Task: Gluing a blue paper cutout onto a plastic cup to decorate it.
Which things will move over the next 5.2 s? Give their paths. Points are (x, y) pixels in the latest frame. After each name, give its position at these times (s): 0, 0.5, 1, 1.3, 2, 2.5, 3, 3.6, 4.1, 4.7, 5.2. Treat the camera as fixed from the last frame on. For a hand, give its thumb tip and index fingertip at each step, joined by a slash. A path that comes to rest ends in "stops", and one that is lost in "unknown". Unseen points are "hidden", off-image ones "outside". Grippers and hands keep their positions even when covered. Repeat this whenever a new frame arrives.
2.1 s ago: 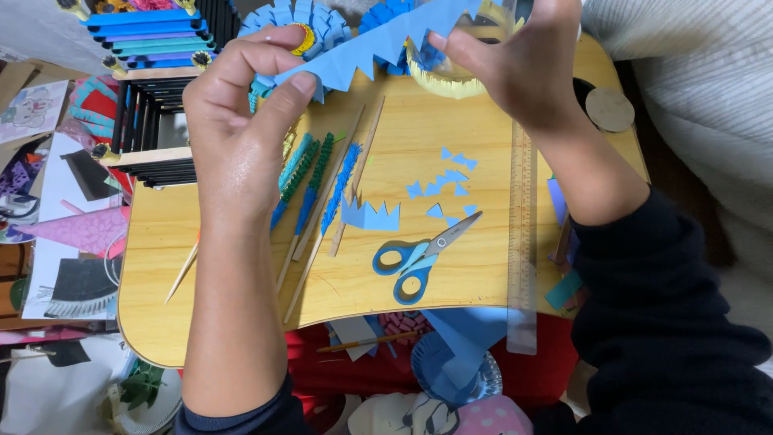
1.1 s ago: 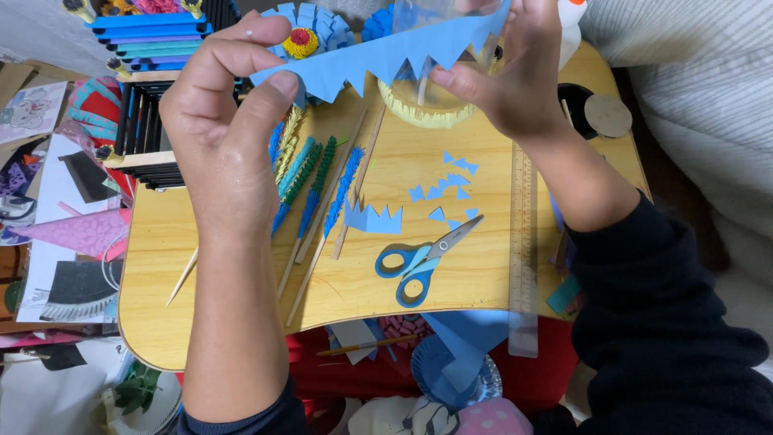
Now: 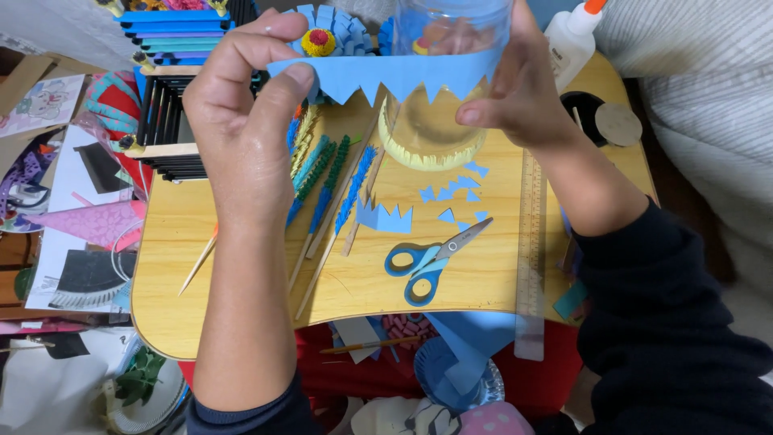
clear plastic cup with yellow fringed rim: (442, 77) (437, 85) (433, 96) (432, 101) (436, 115) (438, 121) (437, 124) (410, 86) (397, 83) stops
long blue zigzag paper strip: (396, 73) (393, 85) (403, 99) (407, 104) (414, 128) (422, 137) (425, 144) (404, 116) (396, 123) stops
left hand: (301, 81)/(301, 67) (305, 82)/(303, 75) (317, 85)/(315, 84) (324, 87)/(323, 84) (342, 97)/(342, 96) (357, 101)/(357, 100) (365, 104)/(365, 103) (326, 65)/outside (439, 120)/(302, 17) (426, 118)/(292, 8) (432, 122)/(315, 13)
right hand: (462, 122)/(463, 5) (463, 136)/(450, 17) (470, 151)/(433, 40) (472, 153)/(438, 44) (476, 164)/(437, 57) (477, 169)/(440, 63) (476, 173)/(434, 75) (410, 150)/(436, 24) (391, 146)/(428, 28) (385, 143)/(425, 34) (383, 144)/(428, 33)

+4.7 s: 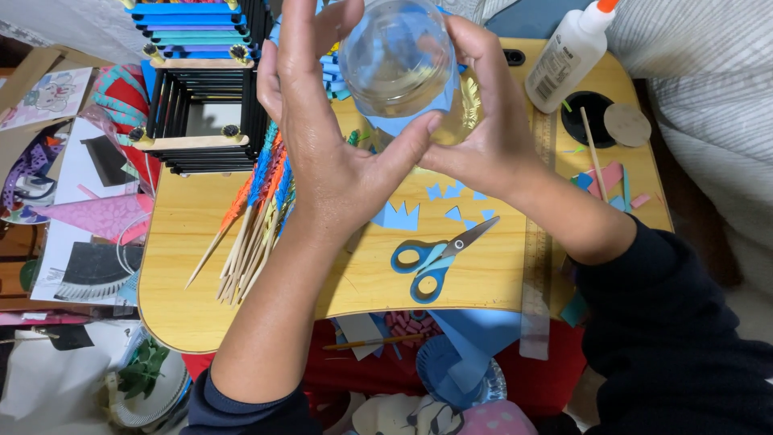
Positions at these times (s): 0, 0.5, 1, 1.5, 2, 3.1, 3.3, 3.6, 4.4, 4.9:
clear plastic cup with yellow fringed rim: (407, 77) (410, 75) (450, 53) (456, 51) (430, 45) (444, 64) (443, 65) (445, 66) stops
long blue zigzag paper strip: (405, 121) (408, 121) (445, 55) (446, 81) (408, 32) (429, 58) (431, 59) (433, 61) (435, 68) (434, 71)
left hand: (437, 114)/(309, 1) (443, 118)/(331, 6) (350, 76)/(341, 21) (450, 145)/(383, 36) (417, 121)/(361, 8) (422, 138)/(394, 25) (427, 142)/(394, 29) (428, 143)/(395, 31) (431, 145)/(395, 35) (433, 145)/(394, 42)
right hand: (396, 139)/(439, 28) (393, 139)/(443, 28) (421, 69)/(494, 16) (427, 39)/(448, 82) (451, 117)/(476, 68) (461, 81)/(458, 90) (461, 86)/(455, 89) (458, 81)/(452, 88) (460, 81)/(451, 90) (446, 103)/(448, 88)

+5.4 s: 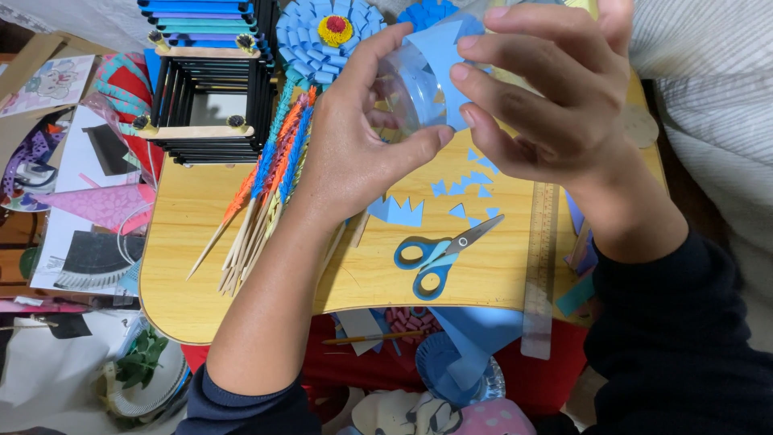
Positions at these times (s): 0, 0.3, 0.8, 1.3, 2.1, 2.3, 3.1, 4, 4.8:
clear plastic cup with yellow fringed rim: (457, 63) (456, 62) (453, 54) (404, 20) (479, 42) (475, 45) (455, 51) stops
long blue zigzag paper strip: (444, 63) (444, 62) (443, 59) (404, 38) (455, 58) (453, 60) (441, 74) stops
left hand: (441, 138)/(408, 35) (439, 134)/(399, 28) (435, 123)/(387, 17) (400, 84)/outside (405, 95)/(389, 36) (357, 75)/(387, 46) (418, 88)/(400, 44) (426, 95)/(407, 62) (425, 96)/(407, 66)
right hand: (459, 94)/(454, 83) (467, 91)/(471, 71) (489, 77)/(520, 44) (463, 106)/(455, 114) (471, 77)/outside (476, 80)/outside (468, 92)/outside (471, 85)/outside (462, 95)/outside

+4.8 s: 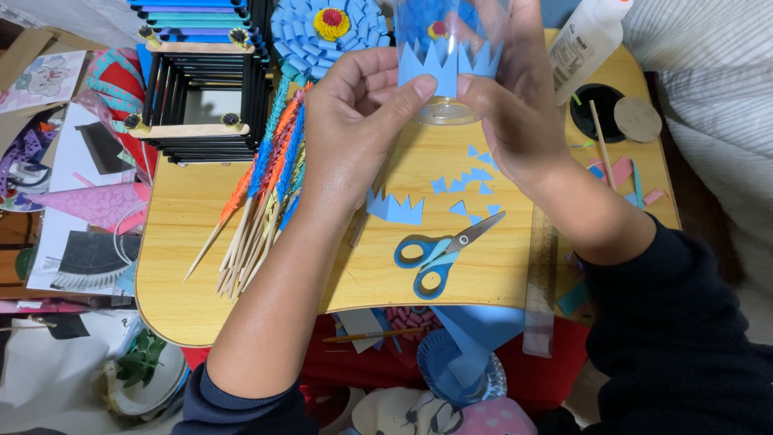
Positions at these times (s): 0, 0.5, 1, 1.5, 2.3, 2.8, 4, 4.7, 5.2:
left hand: (424, 92)/(405, 61) (423, 88)/(401, 64) (425, 88)/(402, 65) (426, 92)/(407, 62) (435, 97)/(406, 63) (435, 98)/(406, 63) (422, 89)/(407, 52) (437, 104)/(408, 40) (441, 112)/(403, 36)
right hand: (461, 90)/outside (449, 100)/outside (460, 98)/outside (466, 95)/outside (461, 95)/outside (461, 99)/outside (464, 100)/outside (478, 86)/outside (475, 91)/outside

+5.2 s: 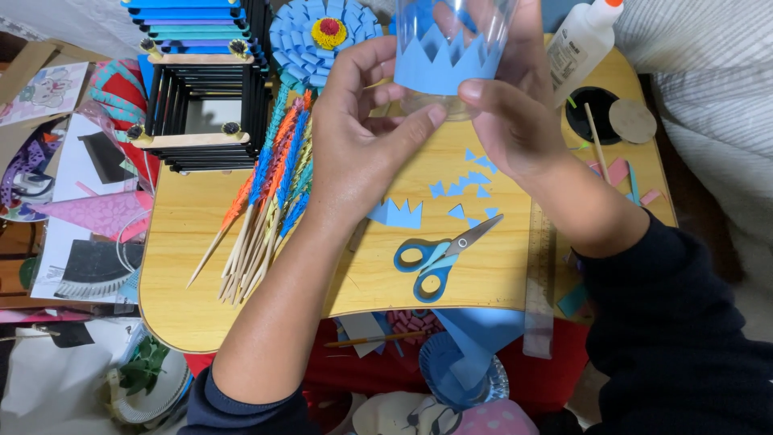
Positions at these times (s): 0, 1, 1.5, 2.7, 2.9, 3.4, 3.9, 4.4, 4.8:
clear plastic cup with yellow fringed rim: (451, 43) (452, 44) (463, 38) (433, 44) (431, 44) (425, 44) (433, 47) (443, 53) (443, 54)
long blue zigzag paper strip: (443, 70) (447, 67) (453, 60) (429, 67) (427, 68) (418, 69) (423, 71) (430, 80) (431, 80)
left hand: (437, 119)/(397, 46) (389, 73)/(389, 65) (417, 103)/(409, 57) (419, 92)/(387, 35) (419, 93)/(390, 38) (427, 107)/(393, 28) (424, 119)/(389, 42) (449, 131)/(396, 40) (450, 132)/(395, 41)
right hand: (468, 99)/outside (479, 90)/outside (474, 91)/outside (452, 83)/outside (459, 76)/outside (457, 71)/outside (458, 90)/outside stops

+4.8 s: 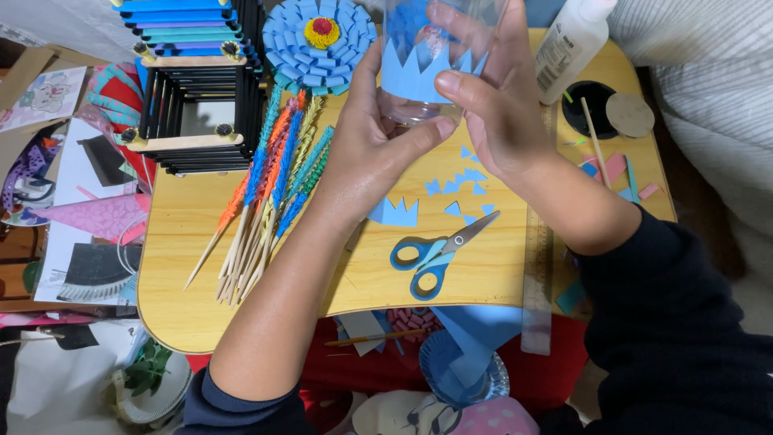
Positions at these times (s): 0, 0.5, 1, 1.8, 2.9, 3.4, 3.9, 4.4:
left hand: (446, 129)/(390, 39) (426, 123)/(407, 44) (425, 119)/(413, 56) (432, 122)/(416, 56) (413, 111)/(424, 73) (395, 85)/(418, 69) (407, 87)/(418, 62) (403, 83)/(415, 80)
right hand: (449, 91)/outside (464, 68)/outside (462, 70)/outside (442, 98)/outside (458, 75)/outside (454, 81)/outside (451, 77)/outside (440, 88)/outside

